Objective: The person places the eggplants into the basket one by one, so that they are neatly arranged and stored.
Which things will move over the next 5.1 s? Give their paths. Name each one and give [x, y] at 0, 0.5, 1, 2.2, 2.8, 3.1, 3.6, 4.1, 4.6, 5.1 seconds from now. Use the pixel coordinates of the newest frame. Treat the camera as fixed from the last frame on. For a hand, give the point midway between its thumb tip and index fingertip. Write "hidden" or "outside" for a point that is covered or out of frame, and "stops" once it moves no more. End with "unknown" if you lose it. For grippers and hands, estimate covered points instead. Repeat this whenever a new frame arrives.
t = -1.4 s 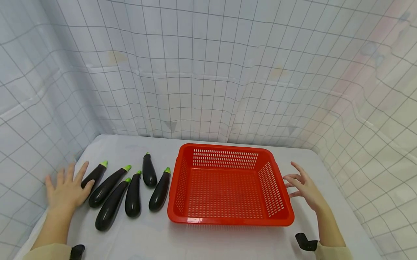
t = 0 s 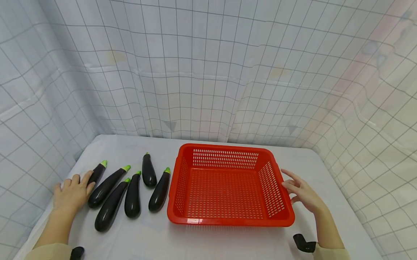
dark purple eggplant: [91, 181] [91, 181] [90, 180] [118, 164] [141, 163] [157, 165] [175, 169] [192, 172] [209, 176] [229, 179]
left hand: [88, 177] [88, 179] [88, 177] [116, 160] [139, 159] [154, 161] [171, 166] [188, 171] [205, 174] [224, 176]

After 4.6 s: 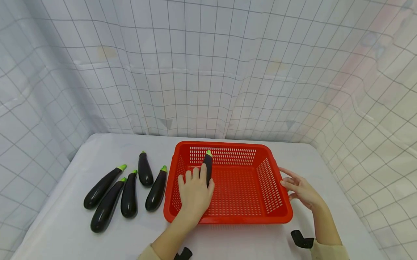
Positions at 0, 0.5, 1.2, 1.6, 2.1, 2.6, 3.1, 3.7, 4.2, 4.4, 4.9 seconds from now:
dark purple eggplant: [206, 174] [226, 177] [241, 180] [249, 180] [254, 185] [256, 188] [257, 189] stops
left hand: [202, 172] [222, 174] [236, 176] [244, 177] [249, 183] [251, 186] [252, 188] [256, 187] [258, 187] [258, 187] [259, 182]

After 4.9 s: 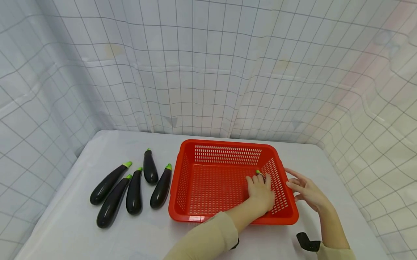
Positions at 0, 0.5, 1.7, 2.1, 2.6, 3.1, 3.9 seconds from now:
left hand: [264, 182] [257, 180] [211, 183] [192, 179] [162, 173] [131, 168] [101, 174]

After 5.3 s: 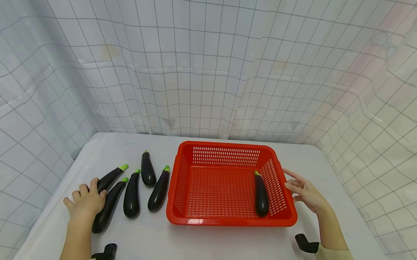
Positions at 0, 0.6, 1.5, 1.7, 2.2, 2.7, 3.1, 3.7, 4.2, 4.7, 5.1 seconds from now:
dark purple eggplant: [104, 184] [104, 184] [111, 168] [116, 166] [134, 163] [154, 162] [173, 165] [196, 170] [209, 171] [223, 175] [232, 178]
left hand: [96, 184] [95, 183] [105, 169] [109, 166] [128, 163] [148, 163] [168, 166] [191, 170] [204, 171] [219, 175] [229, 177]

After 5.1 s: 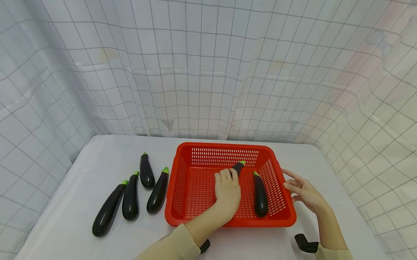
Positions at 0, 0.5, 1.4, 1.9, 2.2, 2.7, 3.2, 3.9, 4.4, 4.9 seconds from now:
dark purple eggplant: [231, 178] [240, 181] [243, 189] [245, 190] [246, 190] [248, 192] stops
left hand: [228, 178] [236, 180] [239, 191] [244, 190] [245, 191] [248, 190] [249, 188] [245, 182] [228, 180] [213, 183]

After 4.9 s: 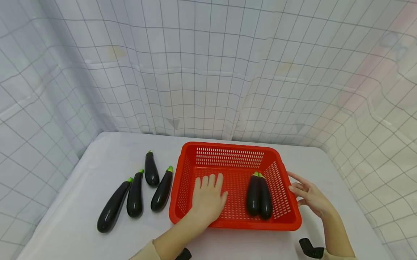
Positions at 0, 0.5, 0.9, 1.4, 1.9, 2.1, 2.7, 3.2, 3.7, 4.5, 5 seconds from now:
left hand: [217, 183] [190, 178] [161, 171] [140, 175] [123, 182] [120, 186] [115, 194] [113, 196] [114, 198] [115, 199] [115, 193]

